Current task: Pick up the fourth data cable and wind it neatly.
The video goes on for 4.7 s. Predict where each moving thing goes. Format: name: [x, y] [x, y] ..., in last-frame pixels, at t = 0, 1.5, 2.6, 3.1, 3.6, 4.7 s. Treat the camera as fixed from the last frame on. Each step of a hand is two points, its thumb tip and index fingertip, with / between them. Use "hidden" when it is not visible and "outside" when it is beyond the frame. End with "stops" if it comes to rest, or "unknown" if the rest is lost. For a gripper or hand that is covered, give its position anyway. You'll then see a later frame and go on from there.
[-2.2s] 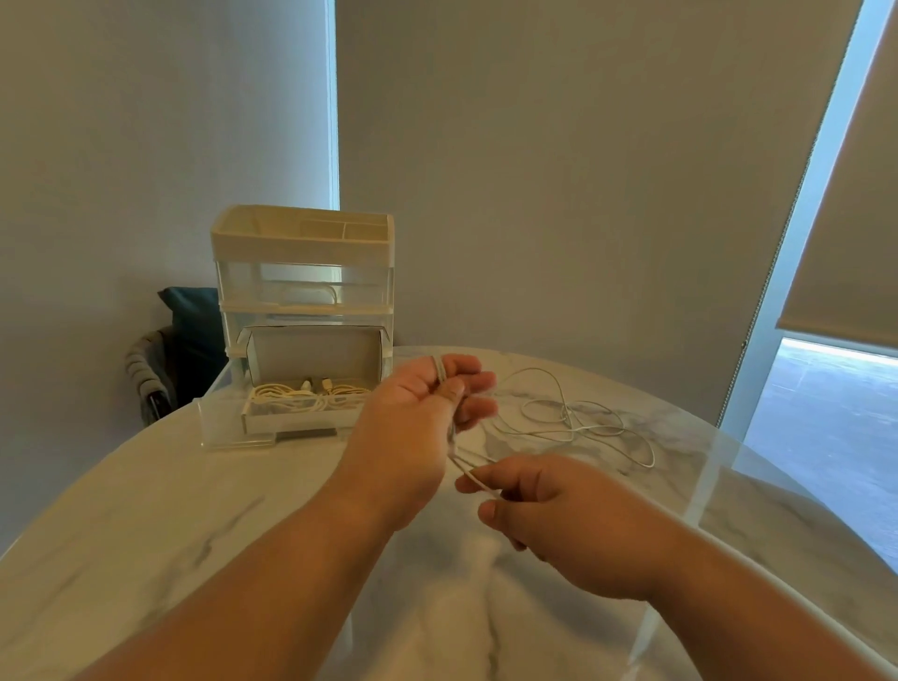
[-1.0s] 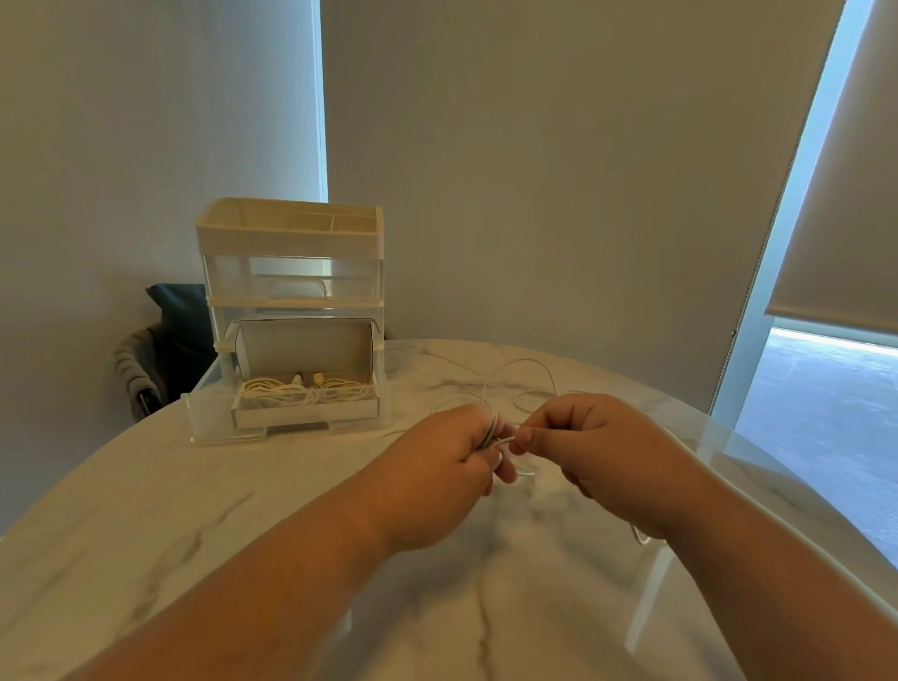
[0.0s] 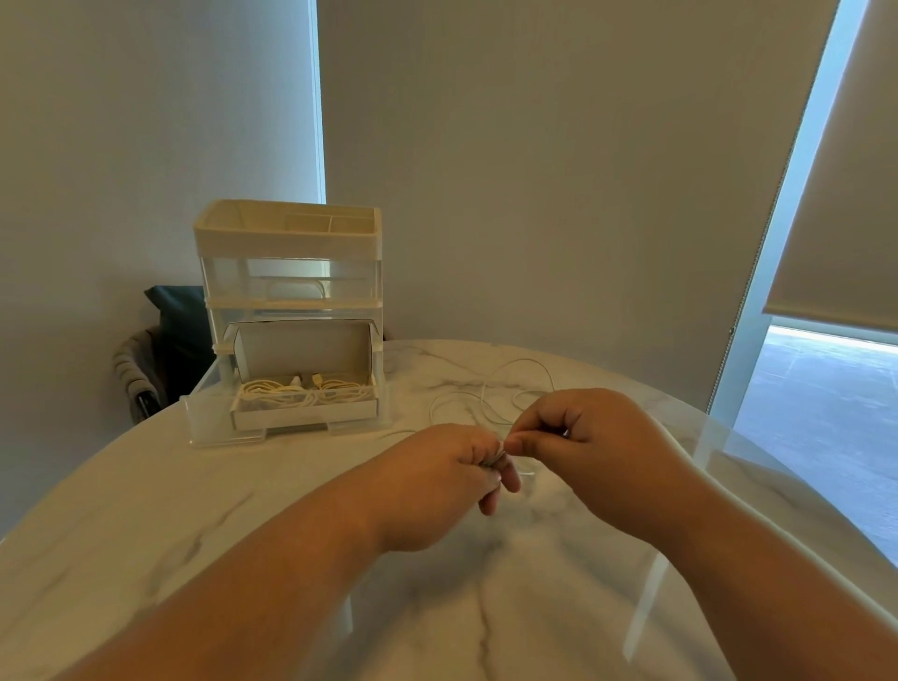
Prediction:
white data cable: [500, 452] [463, 454] [449, 405] [414, 402] [413, 398] [485, 452]
left hand: [493, 468]/[518, 490] [484, 402]/[526, 441] [412, 358]/[414, 369] [396, 341]/[423, 329] [417, 363]/[430, 339] [490, 451]/[498, 467]
right hand: [506, 433]/[509, 447] [511, 452]/[493, 467] [482, 439]/[453, 456] [455, 494]/[433, 500] [457, 480]/[432, 476] [492, 439]/[484, 451]

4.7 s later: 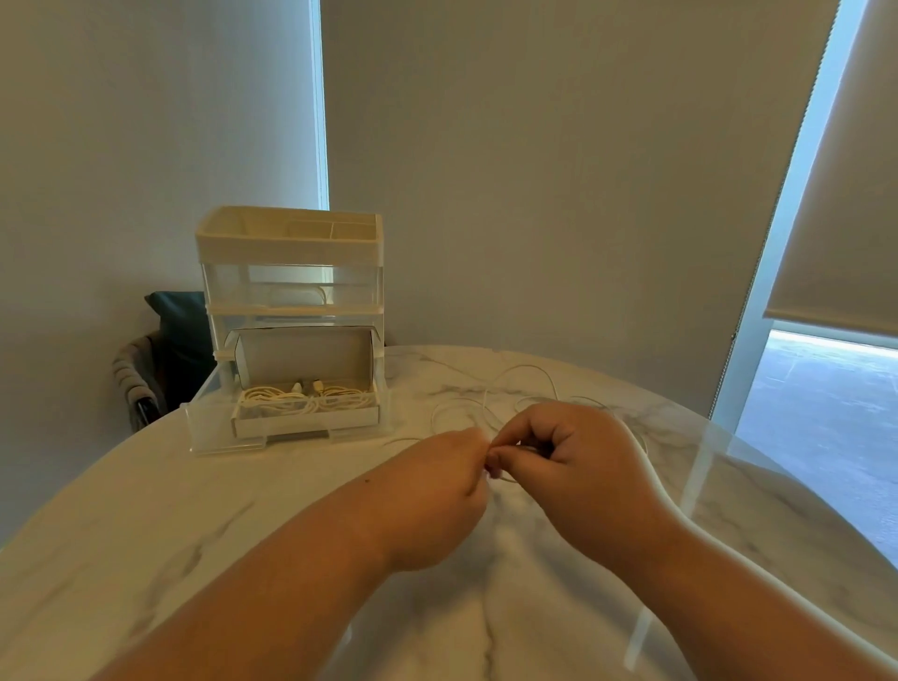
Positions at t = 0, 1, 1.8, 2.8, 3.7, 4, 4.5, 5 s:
white data cable: [490, 461] [492, 444] [481, 490] [501, 477] [425, 404] [421, 401] [384, 398] [365, 368]
left hand: [494, 459]/[503, 475] [465, 450]/[470, 473] [504, 458]/[527, 501] [513, 510]/[562, 502] [411, 345]/[436, 333] [409, 352]/[433, 334] [374, 359]/[386, 343] [371, 361]/[395, 342]
right hand: [496, 448]/[489, 460] [501, 433]/[484, 439] [510, 418]/[491, 431] [509, 422]/[525, 484] [478, 458]/[461, 479] [455, 497]/[429, 483] [471, 474]/[457, 484] [486, 460]/[475, 473]

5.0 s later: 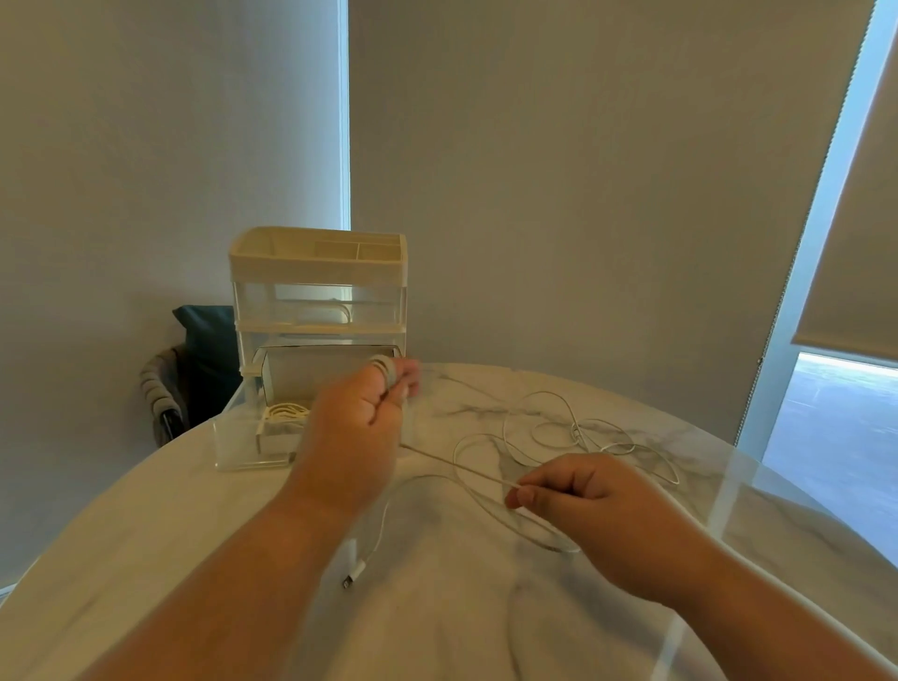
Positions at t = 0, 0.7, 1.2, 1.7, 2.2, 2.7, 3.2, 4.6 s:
white data cable: [393, 390] [481, 437] [543, 463] [522, 461] [507, 455] [529, 483] [506, 487] [497, 419]
left hand: [398, 383]/[422, 365] [502, 461]/[473, 477] [545, 462]/[533, 533] [507, 402]/[505, 451] [473, 383]/[478, 426] [512, 427]/[510, 471] [524, 421]/[556, 462] [502, 402]/[528, 423]
right hand: [512, 487]/[502, 501] [567, 421]/[561, 435] [591, 408]/[581, 423] [524, 464]/[504, 489] [530, 467]/[496, 473] [519, 467]/[487, 479] [523, 467]/[506, 483] [525, 528]/[490, 497]

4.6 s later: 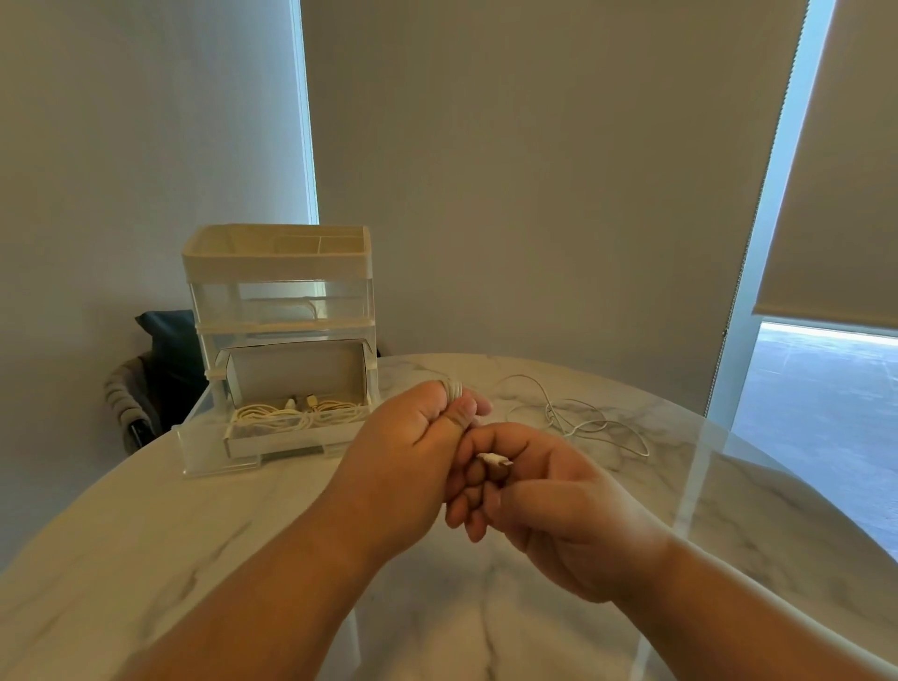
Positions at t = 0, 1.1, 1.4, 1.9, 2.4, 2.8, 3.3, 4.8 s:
white data cable: [457, 404] [495, 471] [467, 459] [455, 398] [449, 462] [446, 449] [469, 485] [484, 464]
left hand: [462, 387]/[490, 407] [485, 508]/[509, 512] [474, 410]/[502, 455] [467, 395]/[500, 418] [439, 395]/[481, 407] [444, 394]/[470, 411] [486, 420]/[497, 461] [470, 425]/[485, 430]
right hand: [489, 510]/[452, 483] [479, 460]/[472, 439] [527, 390]/[519, 404] [454, 462]/[474, 455] [454, 491]/[465, 476] [451, 478]/[516, 463] [492, 450]/[466, 388] [507, 431]/[498, 440]

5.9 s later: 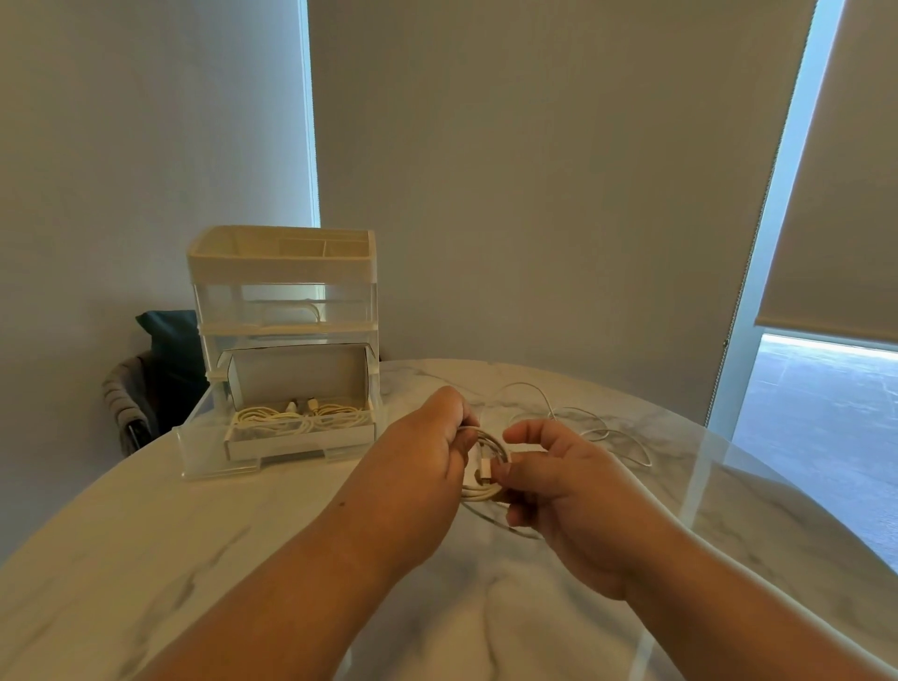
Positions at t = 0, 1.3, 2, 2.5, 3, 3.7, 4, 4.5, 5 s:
white data cable: [483, 465] [500, 465] [498, 472] [512, 464] [510, 468] [499, 476] [500, 474] [494, 460] [475, 451]
left hand: [473, 422]/[484, 434] [483, 424]/[506, 435] [475, 431]/[490, 438] [494, 463]/[486, 434] [508, 440]/[511, 433] [483, 463]/[468, 444] [483, 488]/[478, 452] [478, 462]/[479, 455] [469, 456]/[467, 447]
right hand: [492, 476]/[494, 441] [519, 440]/[485, 421] [509, 427]/[497, 449] [520, 423]/[512, 448] [516, 426]/[501, 446] [508, 441]/[488, 441] [512, 438]/[496, 425] [513, 433]/[504, 397] [484, 457]/[501, 397]

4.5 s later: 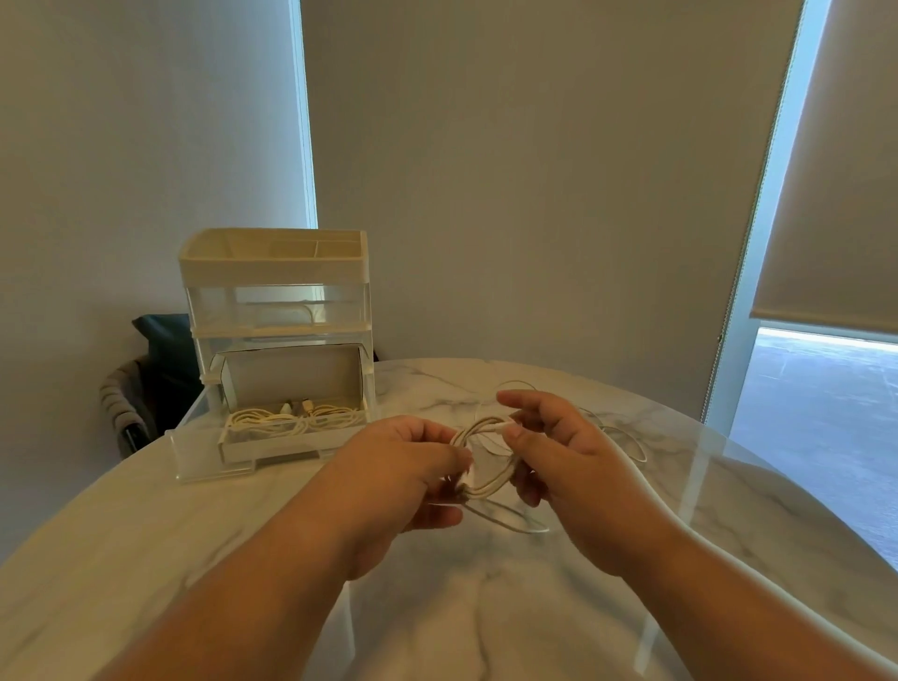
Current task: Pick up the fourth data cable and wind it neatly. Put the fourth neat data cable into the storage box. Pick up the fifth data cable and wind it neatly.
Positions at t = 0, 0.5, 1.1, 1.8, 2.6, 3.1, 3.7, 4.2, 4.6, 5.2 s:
white data cable: [484, 458] [465, 449] [355, 410] [316, 391] [316, 412] [319, 406] [298, 414] [292, 411] [292, 366] [320, 340]
left hand: [468, 460]/[470, 453] [460, 455]/[458, 445] [329, 405]/[339, 412] [296, 396]/[306, 390] [293, 429]/[308, 413] [287, 380]/[304, 378] [249, 396]/[264, 377] [272, 406]/[283, 407] [282, 355]/[296, 341] [291, 324]/[317, 332]
right hand: [503, 431]/[493, 395] [474, 456]/[491, 395] [322, 452]/[351, 367] [298, 403]/[327, 397] [323, 395]/[336, 417] [384, 389]/[368, 384] [373, 404]/[361, 395] [299, 427]/[301, 429] [308, 344]/[291, 369] [354, 385]/[339, 401]

